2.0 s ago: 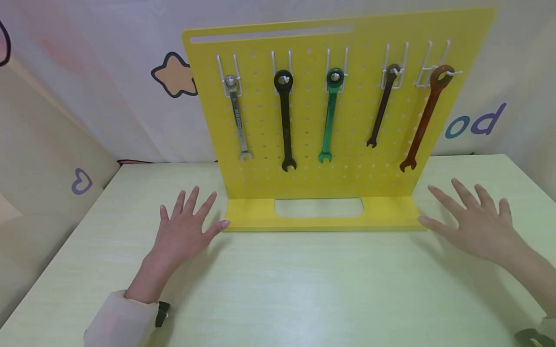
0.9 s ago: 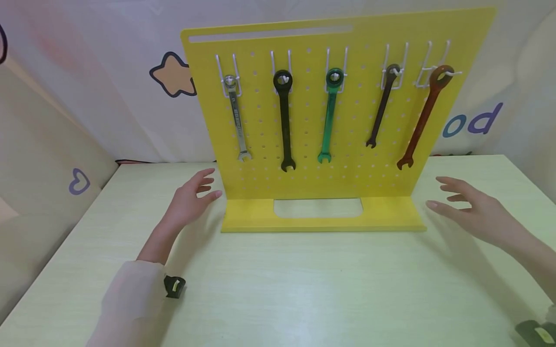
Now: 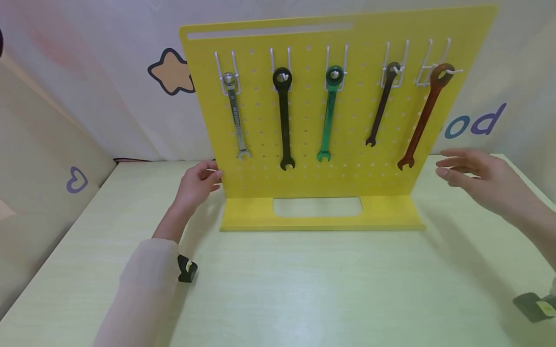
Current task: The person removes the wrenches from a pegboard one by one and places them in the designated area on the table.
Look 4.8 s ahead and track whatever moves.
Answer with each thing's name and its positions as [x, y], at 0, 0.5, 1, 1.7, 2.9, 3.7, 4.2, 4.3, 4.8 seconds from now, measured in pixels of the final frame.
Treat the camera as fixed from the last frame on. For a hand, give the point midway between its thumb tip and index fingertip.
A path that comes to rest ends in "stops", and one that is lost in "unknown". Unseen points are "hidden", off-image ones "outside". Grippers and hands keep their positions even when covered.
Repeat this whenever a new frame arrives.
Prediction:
red wrench: [425, 117] [425, 117] [424, 115] [428, 120] [444, 128] [435, 161] [405, 202] [398, 208] [359, 232]
right hand: [430, 163] [426, 137] [416, 123] [417, 126] [433, 132] [425, 161] [398, 195] [392, 200] [354, 217]

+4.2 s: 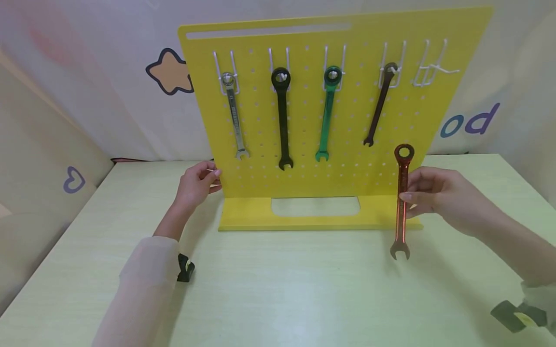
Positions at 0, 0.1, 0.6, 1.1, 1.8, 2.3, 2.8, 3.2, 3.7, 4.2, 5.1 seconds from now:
red wrench: [402, 201] [396, 207] [357, 231] [311, 249] [283, 274] [278, 283] [272, 284] stops
right hand: [395, 194] [390, 199] [352, 217] [311, 233] [284, 254] [280, 261] [281, 259] [283, 251] [296, 234] [312, 211] [358, 162]

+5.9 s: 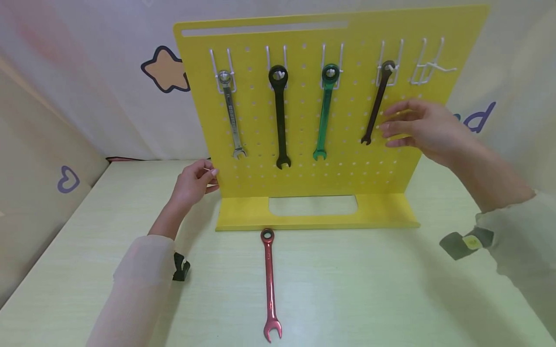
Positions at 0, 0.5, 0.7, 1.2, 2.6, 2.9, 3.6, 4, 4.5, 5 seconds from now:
small purple wrench: [378, 102] [378, 102] [378, 102] [379, 105] [385, 114] [387, 116] [390, 117] [394, 117] [388, 133] [371, 174]
right hand: [379, 126] [375, 118] [373, 118] [372, 119] [381, 125] [382, 127] [384, 129] [388, 129] [382, 142] [368, 179]

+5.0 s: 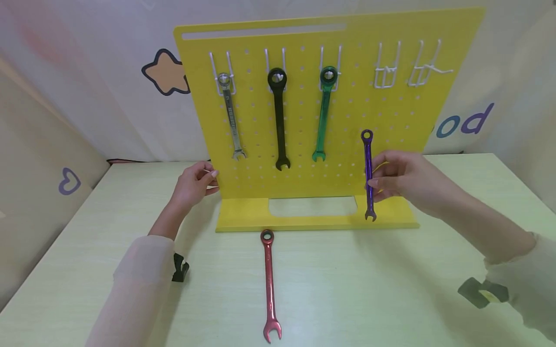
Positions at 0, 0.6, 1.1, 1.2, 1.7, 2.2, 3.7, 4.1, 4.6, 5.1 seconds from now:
small purple wrench: [369, 175] [346, 216] [327, 242] [324, 246] [308, 263] [302, 268] [297, 271] stops
right hand: [367, 180] [343, 215] [325, 237] [322, 241] [308, 256] [303, 261] [310, 236] [318, 218] [324, 196] [332, 168]

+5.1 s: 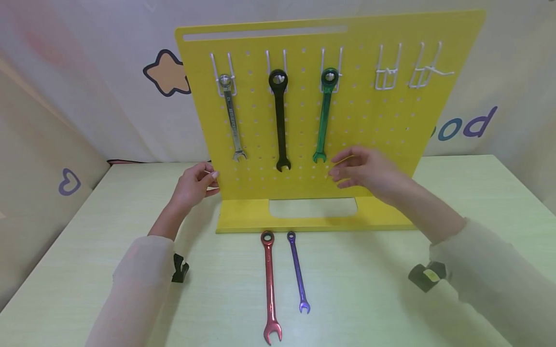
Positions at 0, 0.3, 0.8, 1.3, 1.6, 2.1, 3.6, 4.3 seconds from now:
green wrench: [325, 116] [325, 116] [325, 116] [325, 116] [323, 115] [325, 118] [331, 126] [333, 125]
right hand: [333, 169] [336, 157] [334, 141] [330, 134] [327, 133] [323, 137] [330, 136] [331, 135]

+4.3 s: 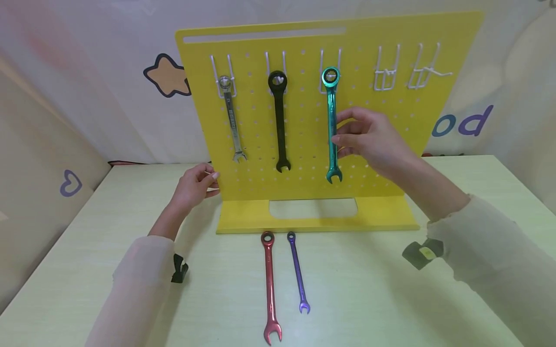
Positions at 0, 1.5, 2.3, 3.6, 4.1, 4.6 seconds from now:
green wrench: [332, 125] [337, 138] [340, 175] [332, 258] [328, 274] [325, 281]
right hand: [331, 136] [337, 147] [340, 181] [331, 251] [327, 265] [324, 272]

